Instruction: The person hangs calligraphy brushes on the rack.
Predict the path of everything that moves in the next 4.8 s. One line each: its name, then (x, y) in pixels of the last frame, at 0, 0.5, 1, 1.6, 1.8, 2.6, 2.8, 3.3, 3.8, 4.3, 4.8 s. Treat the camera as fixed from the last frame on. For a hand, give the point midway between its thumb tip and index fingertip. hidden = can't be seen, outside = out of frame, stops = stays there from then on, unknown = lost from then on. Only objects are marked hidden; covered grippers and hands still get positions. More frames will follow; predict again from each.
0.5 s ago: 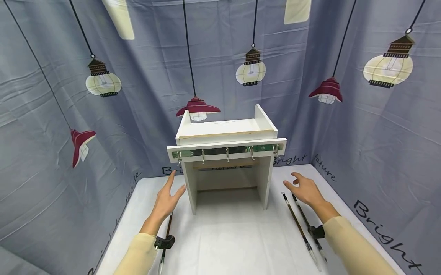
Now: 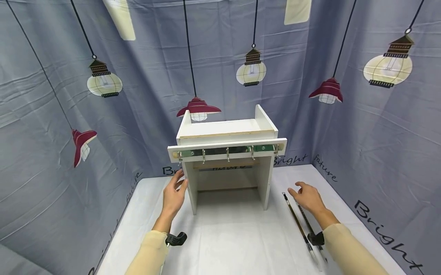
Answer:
dark brown calligraphy brush: (306, 222) (306, 222) (303, 218) (305, 215) (305, 213) (300, 209) (298, 205) (281, 199) (265, 205) (261, 204) (260, 203)
right hand: (299, 187) (305, 200) (306, 211) (308, 204) (308, 199) (303, 184) (302, 181) (285, 183) (268, 190) (264, 189) (262, 188)

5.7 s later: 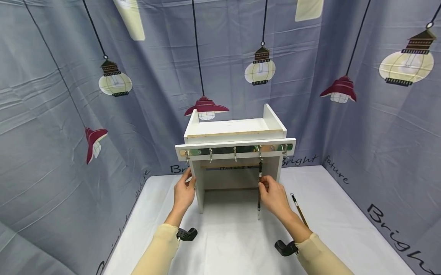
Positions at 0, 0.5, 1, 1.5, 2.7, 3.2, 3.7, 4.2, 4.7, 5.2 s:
brown calligraphy brush: (305, 224) (305, 224) (305, 224) (305, 224) (305, 222) (306, 221) (306, 215) (302, 200) (292, 189) (265, 195)
right hand: (265, 182) (280, 187) (303, 191) (313, 200) (306, 213) (309, 210) (311, 195) (309, 180) (300, 174) (270, 181)

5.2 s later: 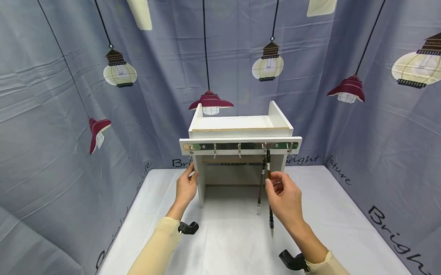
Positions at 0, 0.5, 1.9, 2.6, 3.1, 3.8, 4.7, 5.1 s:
brown calligraphy brush: (270, 193) (248, 199) (240, 187) stops
left hand: (201, 166) (201, 167) (201, 166) (201, 166) (201, 166) (201, 166) (201, 167) (192, 181)
right hand: (275, 179) (251, 188) (245, 182) (244, 179) (256, 182) (294, 170) (289, 166) (289, 166)

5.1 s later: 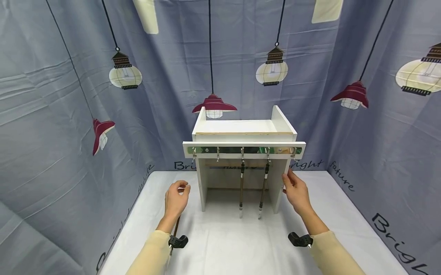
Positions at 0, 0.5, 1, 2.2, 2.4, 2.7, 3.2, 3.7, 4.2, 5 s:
brown calligraphy brush: (175, 231) (175, 231) (175, 229) (176, 221) (176, 215) (177, 208) (182, 201) (196, 204) (210, 208) (213, 206)
left hand: (194, 184) (183, 203) (185, 212) (184, 200) (182, 192) (182, 184) (186, 177) (203, 179) (218, 183) (223, 184)

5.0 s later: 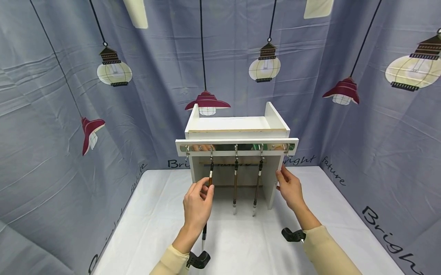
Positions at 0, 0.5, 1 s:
brown calligraphy brush: (207, 205) (211, 191) (213, 187)

